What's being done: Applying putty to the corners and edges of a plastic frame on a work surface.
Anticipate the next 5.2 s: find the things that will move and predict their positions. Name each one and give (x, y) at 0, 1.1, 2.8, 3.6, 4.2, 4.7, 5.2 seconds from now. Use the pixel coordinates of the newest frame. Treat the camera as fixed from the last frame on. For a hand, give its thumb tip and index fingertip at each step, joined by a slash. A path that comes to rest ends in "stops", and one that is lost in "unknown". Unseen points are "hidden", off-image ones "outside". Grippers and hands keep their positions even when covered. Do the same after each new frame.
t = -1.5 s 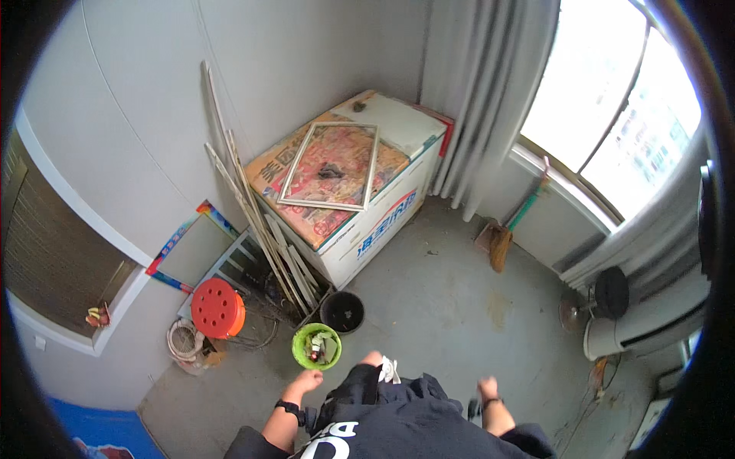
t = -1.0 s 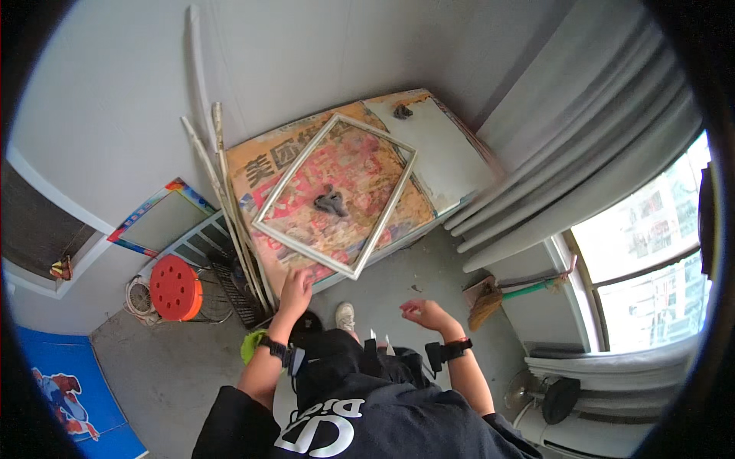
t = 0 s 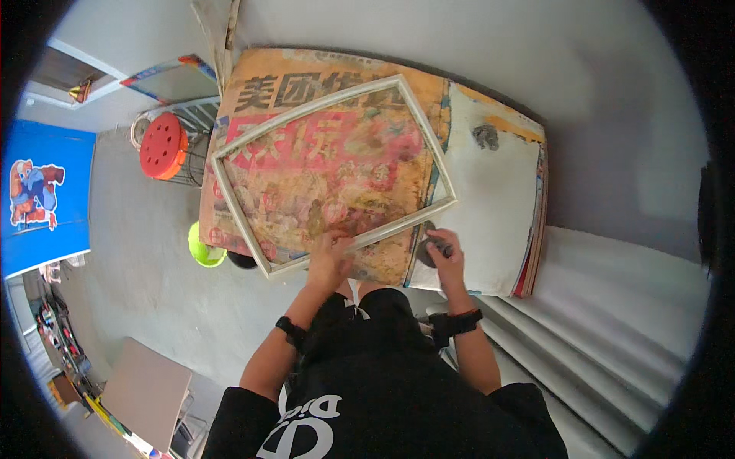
white rectangular plastic frame: (333, 172) (327, 184) (330, 199) (327, 207) (319, 208) stops
gray cloth rag: (432, 248) (361, 254) (363, 263) (354, 266) (365, 269) (339, 258) (318, 248)
left hand: (352, 261)/(354, 244) (351, 257)/(352, 248) (334, 255)/(305, 250) (337, 258)/(310, 250) stops
right hand: (427, 245)/(431, 232) (384, 252)/(372, 242) (365, 260)/(360, 255) (358, 264)/(353, 259) (367, 263)/(360, 260) (345, 255)/(338, 251) (322, 243)/(320, 241)

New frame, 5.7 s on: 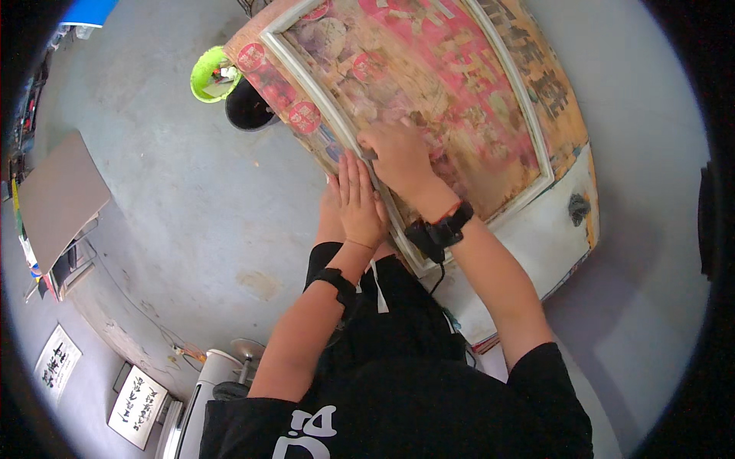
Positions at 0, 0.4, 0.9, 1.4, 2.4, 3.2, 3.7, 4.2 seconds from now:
white rectangular plastic frame: (409, 112) (403, 97) (399, 80) (388, 68) (399, 67) (414, 88) (421, 112) (419, 116)
gray cloth rag: (370, 153) (323, 97) (367, 151) (327, 118) (327, 39) (449, 261) (444, 237) (414, 247)
left hand: (373, 194)/(359, 159) (379, 201)/(362, 166) (324, 134)/(294, 91) (318, 135)/(292, 76) (308, 130)/(290, 77) (360, 195)/(354, 132) (405, 252)/(373, 192) (395, 252)/(374, 193)
right hand: (369, 144)/(366, 141) (327, 88)/(321, 85) (368, 148)/(357, 136) (329, 111)/(323, 100) (327, 37)/(330, 23) (444, 254)/(448, 247) (443, 235)/(443, 230) (411, 243)/(407, 234)

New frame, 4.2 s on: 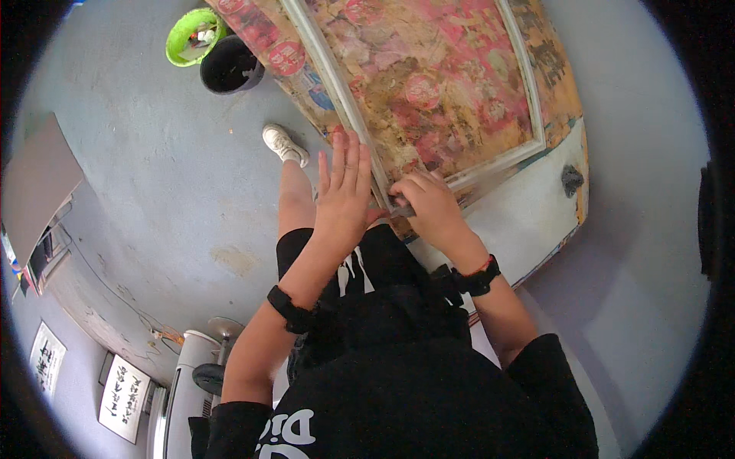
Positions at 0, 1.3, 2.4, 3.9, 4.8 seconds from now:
white rectangular plastic frame: (413, 67) (414, 74) (411, 63) (423, 66) (430, 76)
gray cloth rag: (403, 208) (390, 195) (373, 164) (470, 191) (494, 188)
left hand: (382, 214)/(360, 146) (377, 209)/(358, 147) (375, 206)/(351, 146) (380, 205)/(360, 150) (375, 200)/(354, 144)
right hand: (400, 203)/(396, 192) (388, 194)/(389, 180) (377, 155)/(375, 146) (461, 192)/(454, 179) (489, 188)/(486, 176)

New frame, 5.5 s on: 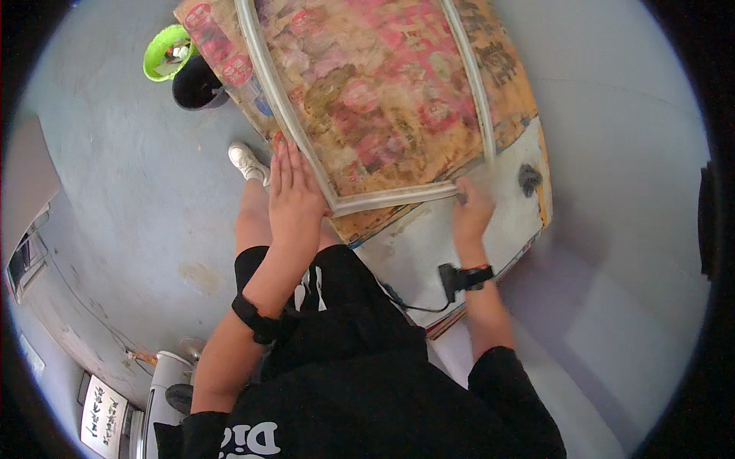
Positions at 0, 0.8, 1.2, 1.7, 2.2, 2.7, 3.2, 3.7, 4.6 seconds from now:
white rectangular plastic frame: (367, 83) (378, 60) (374, 45) (390, 48) (390, 48) (390, 48) (390, 48) (390, 48) (372, 77)
gray cloth rag: (462, 197) (492, 262) (510, 291) (477, 271) (443, 256) (448, 257) (431, 262) (413, 266) (459, 253)
left hand: (316, 196)/(298, 151) (300, 193)/(308, 124) (236, 73)/(267, 40) (458, 261)/(470, 235) (449, 276)/(457, 261) (419, 260)/(410, 250) (429, 297)/(438, 284) (408, 236)/(407, 216) (275, 214)/(292, 200)
right hand: (455, 197)/(452, 186) (519, 225)/(512, 235) (540, 261)/(530, 266) (482, 271)/(503, 222) (425, 261)/(456, 226) (455, 263)/(467, 227) (410, 285)/(422, 251) (432, 288)/(444, 275) (461, 245)/(465, 226)

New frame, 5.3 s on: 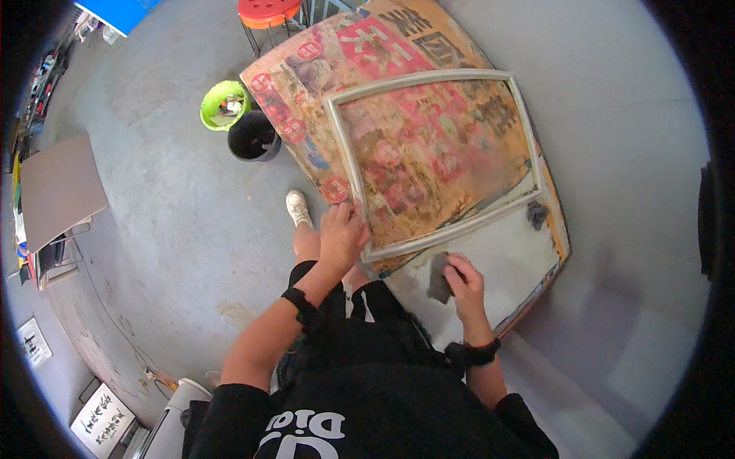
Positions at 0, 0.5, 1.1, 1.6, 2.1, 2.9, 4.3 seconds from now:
gray cloth rag: (440, 278) (386, 237) (382, 232) (371, 206) (359, 171) (338, 142) (379, 244)
left hand: (356, 228)/(357, 201) (369, 246)/(361, 210) (365, 250)/(360, 214) (367, 251)/(360, 216) (367, 252)/(361, 214) (367, 247)/(357, 223) (358, 231)/(354, 203)
right hand: (445, 268)/(443, 258) (386, 244)/(380, 238) (375, 236)/(373, 230) (369, 206)/(368, 204) (360, 173)/(358, 168) (339, 143)/(338, 142) (383, 248)/(382, 246)

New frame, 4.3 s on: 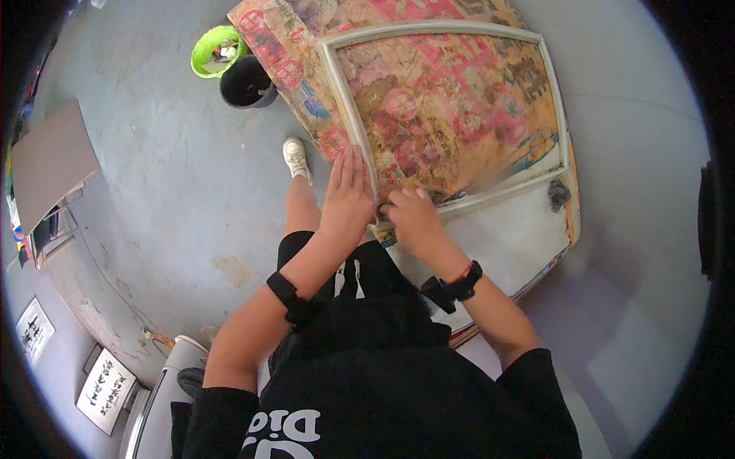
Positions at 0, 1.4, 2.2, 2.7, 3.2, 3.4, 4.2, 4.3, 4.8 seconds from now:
white rectangular plastic frame: (450, 117) (451, 116) (448, 118) (452, 120) (457, 130) (458, 126) (430, 91) stops
gray cloth rag: (386, 209) (416, 214) (448, 208) (477, 224) (473, 224) (461, 207) (355, 132) (345, 121) (358, 131)
left hand: (362, 193)/(360, 160) (365, 192)/(363, 166) (365, 189)/(362, 163) (367, 189)/(363, 165) (384, 236)/(384, 187) (381, 223)/(392, 177) (340, 143)/(300, 88) stops
right hand: (390, 213)/(389, 212) (422, 221)/(416, 213) (444, 216)/(440, 209) (480, 213)/(475, 203) (475, 216)/(473, 208) (455, 217)/(453, 208) (359, 134)/(357, 127) (348, 123)/(344, 116) (364, 135)/(361, 130)

